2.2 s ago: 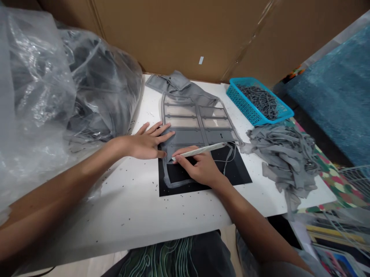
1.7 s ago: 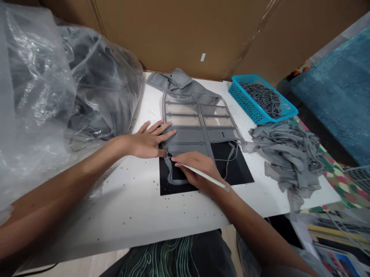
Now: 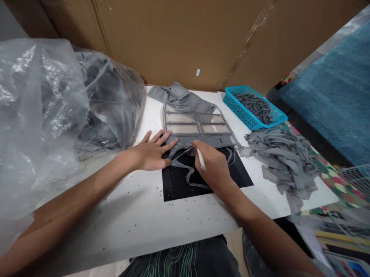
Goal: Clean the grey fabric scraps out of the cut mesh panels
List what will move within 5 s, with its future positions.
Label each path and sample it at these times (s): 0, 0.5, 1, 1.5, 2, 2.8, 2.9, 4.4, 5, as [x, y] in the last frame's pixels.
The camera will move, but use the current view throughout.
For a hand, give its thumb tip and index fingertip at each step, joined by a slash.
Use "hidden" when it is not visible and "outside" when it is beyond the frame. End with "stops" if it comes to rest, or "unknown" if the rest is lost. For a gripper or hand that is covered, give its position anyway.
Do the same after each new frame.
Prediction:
white craft knife: [201, 158] [217, 151] [212, 161] [210, 151] [214, 156] [207, 160] [205, 176] [311, 153] [198, 163]
grey fabric strip: hidden hidden hidden [189, 161] [183, 164] [187, 167] [186, 168] [273, 151] hidden
left hand: [171, 159]/[176, 140] [172, 159]/[176, 139] [179, 166]/[178, 139] [180, 172]/[178, 140] [171, 178]/[178, 139] [177, 172]/[178, 140] [177, 172]/[179, 141] [178, 172]/[180, 142] [170, 171]/[178, 142]
right hand: [197, 150]/[189, 144] [201, 149]/[195, 148] [190, 162]/[184, 160] [187, 159]/[181, 159] [190, 161]/[184, 160] [186, 166]/[180, 168] [186, 168]/[176, 169] [293, 146]/[280, 145] [180, 168]/[173, 169]

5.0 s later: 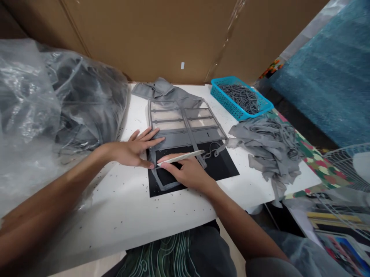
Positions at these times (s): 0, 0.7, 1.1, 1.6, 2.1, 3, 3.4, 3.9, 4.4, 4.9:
white craft knife: [181, 157] [170, 186] [187, 165] [181, 155] [182, 163] [194, 157] [245, 136] [259, 89] [286, 81] [337, 104]
thin grey fabric cord: hidden [157, 166] [166, 157] [160, 164] [159, 166] [169, 155] [196, 148] [213, 119] [232, 114] [259, 115]
right hand: [162, 163]/[156, 164] [162, 167]/[154, 165] [178, 154]/[169, 150] [161, 161]/[157, 164] [162, 163]/[157, 164] [181, 149]/[174, 145] [237, 132]/[231, 124] [255, 89]/[248, 90] [279, 92]/[273, 90] [322, 114]/[311, 110]

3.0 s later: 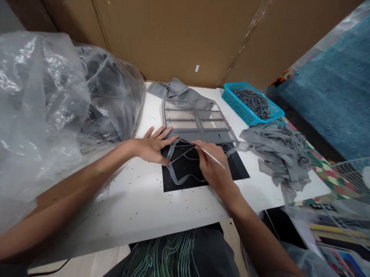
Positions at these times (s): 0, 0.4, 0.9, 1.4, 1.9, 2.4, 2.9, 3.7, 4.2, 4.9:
white craft knife: [210, 156] [261, 139] [274, 95] [304, 89] [357, 114] outside outside [315, 84] [235, 135] [235, 134]
grey cut mesh panel: [200, 134] [200, 134] [200, 134] [200, 134] [200, 134] [200, 134] [200, 134] [200, 134] [212, 133] [198, 133]
thin grey fabric cord: [185, 152] [209, 148] [224, 121] [245, 118] [274, 120] [332, 137] [299, 81] [276, 92] hidden hidden
left hand: [171, 165]/[178, 135] [171, 164]/[177, 134] [166, 162]/[178, 132] [165, 159]/[175, 132] [167, 159]/[174, 132] [167, 159]/[174, 132] [163, 157]/[173, 133] [168, 149]/[179, 134] [217, 189]/[220, 199] [206, 142]/[203, 126]
right hand: [198, 148]/[190, 143] [253, 135]/[246, 127] [270, 95]/[262, 96] [296, 99]/[289, 97] [341, 123]/[329, 119] outside/[363, 162] [344, 65]/[325, 71] [294, 85]/[283, 86] [219, 139]/[213, 142] [220, 137]/[216, 145]

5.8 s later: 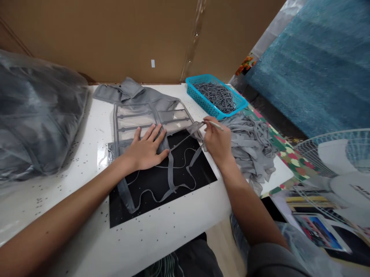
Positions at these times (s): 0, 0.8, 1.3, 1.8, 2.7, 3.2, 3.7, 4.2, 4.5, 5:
white craft knife: [214, 125] [287, 124] [195, 141] [194, 146] [194, 145] [194, 145] [189, 145] [289, 117] [305, 94] [260, 105]
wide grey fabric strip: [195, 129] [241, 128] hidden hidden hidden hidden hidden hidden hidden hidden
thin grey fabric cord: hidden hidden hidden hidden hidden [174, 150] [177, 142] [225, 123] [251, 93] hidden
right hand: [209, 122]/[203, 119] [269, 116]/[263, 114] [178, 147]/[173, 149] [175, 149]/[171, 150] [175, 151]/[170, 151] [175, 150]/[170, 150] [185, 139]/[178, 134] [279, 114]/[272, 110] [293, 89]/[281, 89] unknown

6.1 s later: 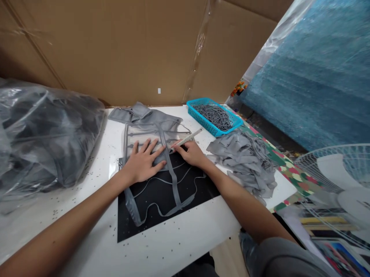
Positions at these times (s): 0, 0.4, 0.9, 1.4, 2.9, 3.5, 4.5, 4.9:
white craft knife: [186, 139] [181, 147] [195, 133] [250, 122] [187, 142] [180, 165] [278, 103] [233, 84]
grey fabric strip: [178, 144] [176, 146] [184, 139] [210, 134] hidden hidden hidden hidden
thin grey fabric cord: hidden hidden hidden hidden [177, 152] [172, 153] [243, 112] [218, 102]
right hand: [174, 145]/[172, 153] [173, 147]/[166, 147] [194, 132]/[190, 130] [239, 124]/[237, 123] [173, 150]/[171, 151] [172, 158]/[165, 159] [263, 109]/[261, 110] [222, 90]/[222, 95]

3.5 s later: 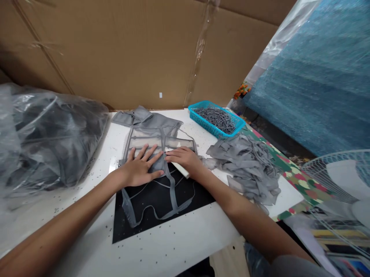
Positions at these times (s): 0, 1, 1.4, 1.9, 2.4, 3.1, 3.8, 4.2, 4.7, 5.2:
white craft knife: [179, 167] [280, 105] [233, 86] [176, 134] [182, 143] [182, 144] [175, 155] [187, 141] [263, 124] [272, 120]
grey cut mesh panel: [160, 162] [160, 162] [160, 162] [155, 164] [155, 170] stops
thin grey fabric cord: [171, 155] [243, 115] [218, 104] hidden hidden hidden hidden hidden hidden hidden
grey fabric strip: hidden hidden hidden hidden [175, 149] [175, 149] [173, 149] [178, 145] [223, 139] [233, 143]
right hand: [170, 160]/[164, 161] [263, 111]/[262, 112] [222, 93]/[222, 97] [163, 139]/[163, 142] [169, 149]/[168, 152] [168, 151]/[166, 153] [167, 153]/[160, 151] [185, 140]/[181, 138] [249, 128]/[248, 127] [246, 124]/[238, 132]

